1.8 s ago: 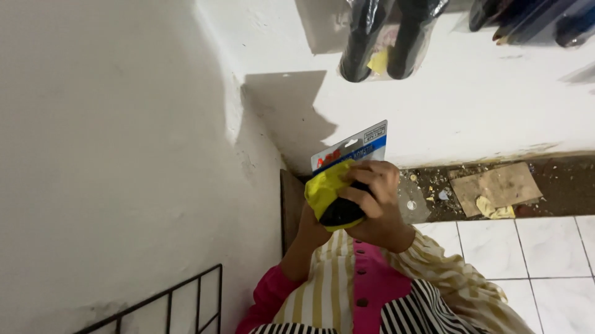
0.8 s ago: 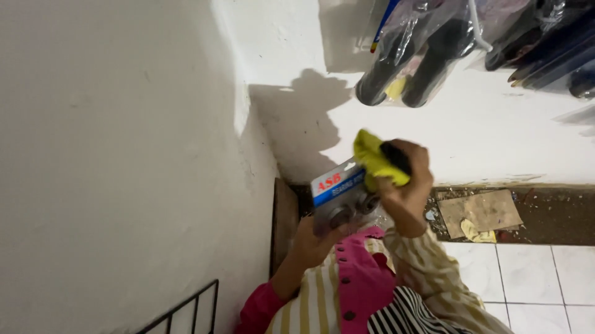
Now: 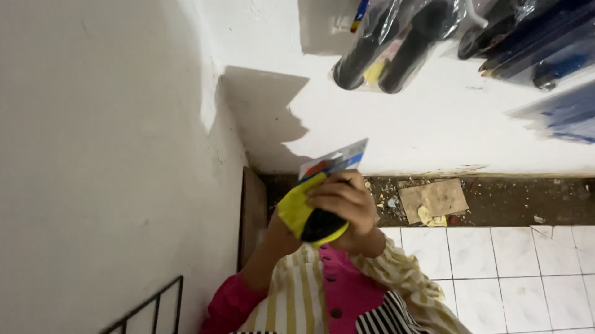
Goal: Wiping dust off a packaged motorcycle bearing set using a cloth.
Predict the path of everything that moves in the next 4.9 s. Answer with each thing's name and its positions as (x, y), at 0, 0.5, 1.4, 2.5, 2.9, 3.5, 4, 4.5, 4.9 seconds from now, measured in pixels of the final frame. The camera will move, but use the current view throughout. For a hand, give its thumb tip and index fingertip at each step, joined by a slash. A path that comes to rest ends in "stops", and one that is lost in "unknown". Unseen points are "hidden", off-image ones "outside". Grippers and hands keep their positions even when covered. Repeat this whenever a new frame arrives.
ASB bearing set blister pack: (333, 176) (324, 200) (338, 192) (341, 198) (347, 198) (353, 200) (334, 201) (320, 188) (318, 185)
yellow and black cloth: (311, 213) (360, 195) (325, 212) (340, 211) (328, 223) (318, 232) (351, 200) (374, 188) (377, 189)
left hand: (307, 214)/(307, 188) (325, 222)/(312, 234) (327, 232)/(326, 221) (333, 242)/(328, 237) (335, 244)/(328, 235) (332, 246)/(334, 220) (329, 227)/(323, 224) (318, 216)/(316, 217) (316, 213)/(311, 208)
right hand: (300, 227)/(309, 199) (362, 208)/(357, 181) (324, 220)/(317, 198) (343, 221)/(334, 199) (335, 227)/(324, 203) (324, 230)/(313, 211) (360, 213)/(346, 188) (377, 205)/(369, 179) (371, 199)/(376, 176)

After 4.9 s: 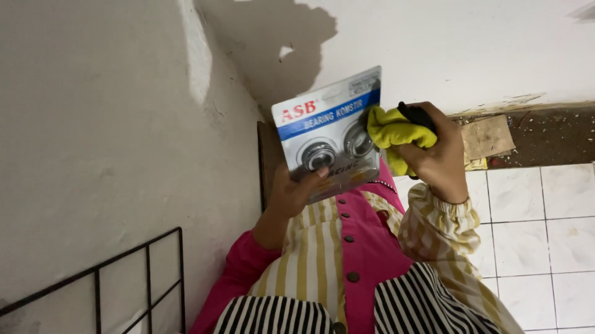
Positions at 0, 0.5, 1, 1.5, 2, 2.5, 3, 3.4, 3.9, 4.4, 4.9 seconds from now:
ASB bearing set blister pack: (332, 136) (346, 149) (357, 146) (340, 147) (332, 135) (352, 148) (357, 147) (354, 151) (330, 142) (337, 140) (350, 146)
yellow and black cloth: (400, 133) (370, 160) (345, 182) (385, 136) (400, 137) (373, 162) (347, 174) (364, 159) (394, 141) (397, 133) (369, 158)
left hand: (332, 167)/(327, 163) (343, 187)/(335, 180) (342, 193)/(329, 191) (341, 183)/(321, 194) (333, 174)/(321, 158) (354, 185)/(336, 192) (341, 186)/(327, 196) (350, 194)/(338, 189) (334, 175)/(325, 175) (336, 168)/(325, 177) (350, 182)/(334, 185)
right hand: (393, 145)/(397, 117) (373, 170)/(363, 143) (337, 185)/(335, 160) (388, 152)/(383, 123) (387, 148)/(399, 122) (372, 169)/(367, 143) (348, 177)/(341, 152) (363, 172)/(359, 143) (392, 158)/(390, 130) (388, 144)/(394, 121) (375, 169)/(364, 142)

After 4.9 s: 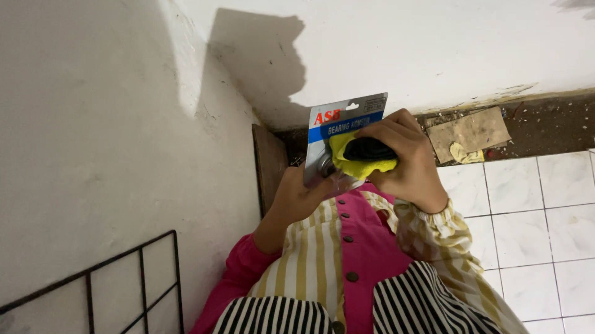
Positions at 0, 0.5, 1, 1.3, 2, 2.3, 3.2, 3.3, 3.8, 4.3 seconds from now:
ASB bearing set blister pack: (342, 145) (343, 142) (345, 146) (327, 142) (332, 154) (336, 157) (315, 148) (312, 143) (319, 137) (321, 143)
yellow and black cloth: (362, 155) (327, 186) (377, 133) (425, 125) (384, 168) (375, 174) (366, 168) (364, 167) (381, 158) (368, 164)
left hand: (344, 180)/(328, 184) (338, 182)/(321, 191) (350, 185)/(335, 190) (327, 171)/(316, 168) (336, 190)/(327, 174) (332, 190)/(321, 180) (322, 190)/(314, 172) (320, 189)/(302, 166) (326, 181)/(312, 162) (333, 186)/(324, 176)
right hand: (369, 166)/(356, 139) (329, 186)/(318, 166) (376, 146)/(375, 113) (408, 136)/(434, 95) (367, 173)/(374, 158) (369, 176)/(360, 157) (361, 169)/(348, 160) (362, 169)/(347, 158) (372, 170)/(357, 149) (362, 173)/(358, 144)

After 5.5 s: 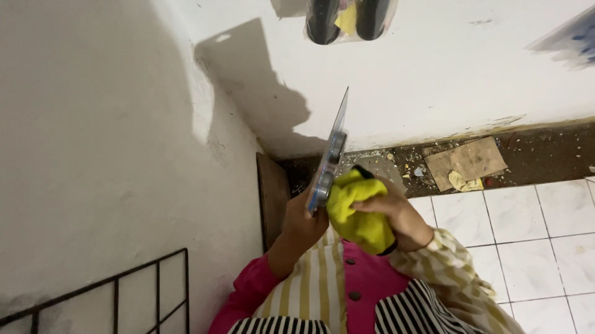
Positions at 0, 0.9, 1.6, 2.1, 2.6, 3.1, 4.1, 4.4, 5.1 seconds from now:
ASB bearing set blister pack: (329, 160) (327, 158) (322, 154) (323, 164) (335, 171) (341, 175) (341, 165) (343, 158) (352, 169)
yellow and black cloth: (359, 210) (364, 167) (358, 205) (378, 177) (372, 183) (378, 189) (362, 181) (347, 211) (374, 171)
left hand: (328, 200)/(326, 185) (324, 201)/(320, 206) (322, 200)/(323, 194) (319, 207)/(317, 193) (325, 207)/(325, 204) (327, 206)/(332, 187) (335, 201)/(333, 216) (334, 202)/(331, 217) (341, 206)/(324, 224)
right hand: (354, 203)/(346, 185) (343, 187)/(339, 187) (360, 200)/(348, 175) (367, 203)/(369, 173) (364, 191)/(359, 168) (368, 188)/(369, 168) (356, 199)/(342, 177) (339, 226)/(334, 208) (355, 179)/(365, 163)

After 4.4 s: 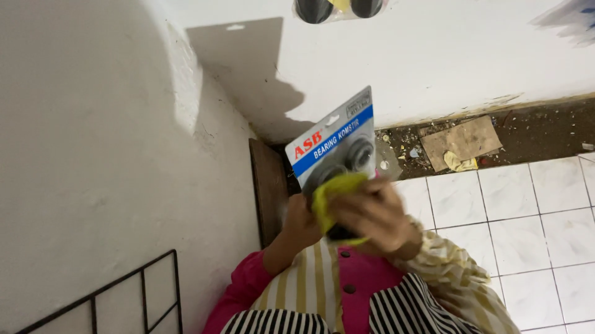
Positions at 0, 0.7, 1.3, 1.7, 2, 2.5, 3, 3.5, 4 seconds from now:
ASB bearing set blister pack: (337, 150) (346, 162) (350, 154) (351, 154) (344, 157) (342, 156) (344, 155) (345, 162) (343, 161)
yellow and black cloth: (340, 207) (368, 165) (337, 196) (336, 198) (362, 160) (360, 161) (341, 185) (364, 177) (381, 151)
left hand: (328, 197)/(324, 212) (335, 201)/(317, 220) (332, 201)/(327, 209) (334, 199)/(328, 208) (330, 199)/(334, 200) (331, 200)/(327, 201) (333, 198)/(327, 203) (334, 200)/(325, 206) (333, 200)/(328, 210)
right hand: (331, 223)/(327, 204) (348, 174)/(359, 157) (335, 219)/(343, 174) (332, 215)/(336, 174) (348, 178)/(356, 143) (349, 168)/(358, 137) (331, 200)/(336, 168) (360, 179)/(355, 158) (372, 161)/(367, 140)

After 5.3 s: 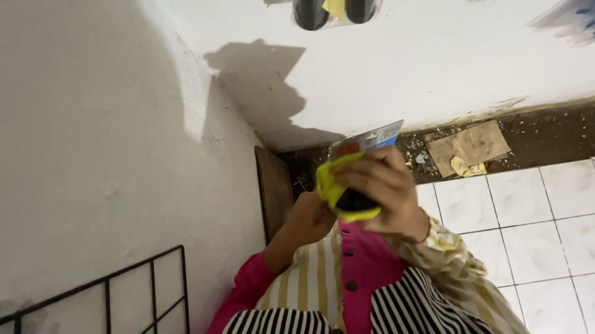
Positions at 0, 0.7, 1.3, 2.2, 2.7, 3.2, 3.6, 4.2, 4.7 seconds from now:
ASB bearing set blister pack: (361, 160) (358, 158) (336, 163) (308, 155) (315, 153) (316, 153) (324, 148) (318, 147) (319, 146)
yellow and black cloth: (347, 188) (349, 185) (376, 162) (365, 173) (355, 184) (372, 171) (347, 196) (347, 189) (351, 185)
left hand: (334, 213)/(332, 213) (339, 205)/(342, 205) (341, 198)/(340, 202) (323, 199)/(317, 185) (326, 194)/(323, 193) (324, 197)/(321, 186) (318, 190)/(323, 188) (292, 189)/(307, 201) (295, 190)/(309, 206)
right hand: (336, 207)/(338, 175) (340, 199)/(340, 162) (370, 169)/(369, 147) (357, 181)/(355, 165) (349, 189)/(342, 175) (369, 180)/(364, 159) (340, 201)/(334, 186) (328, 204)/(331, 185) (340, 199)/(336, 181)

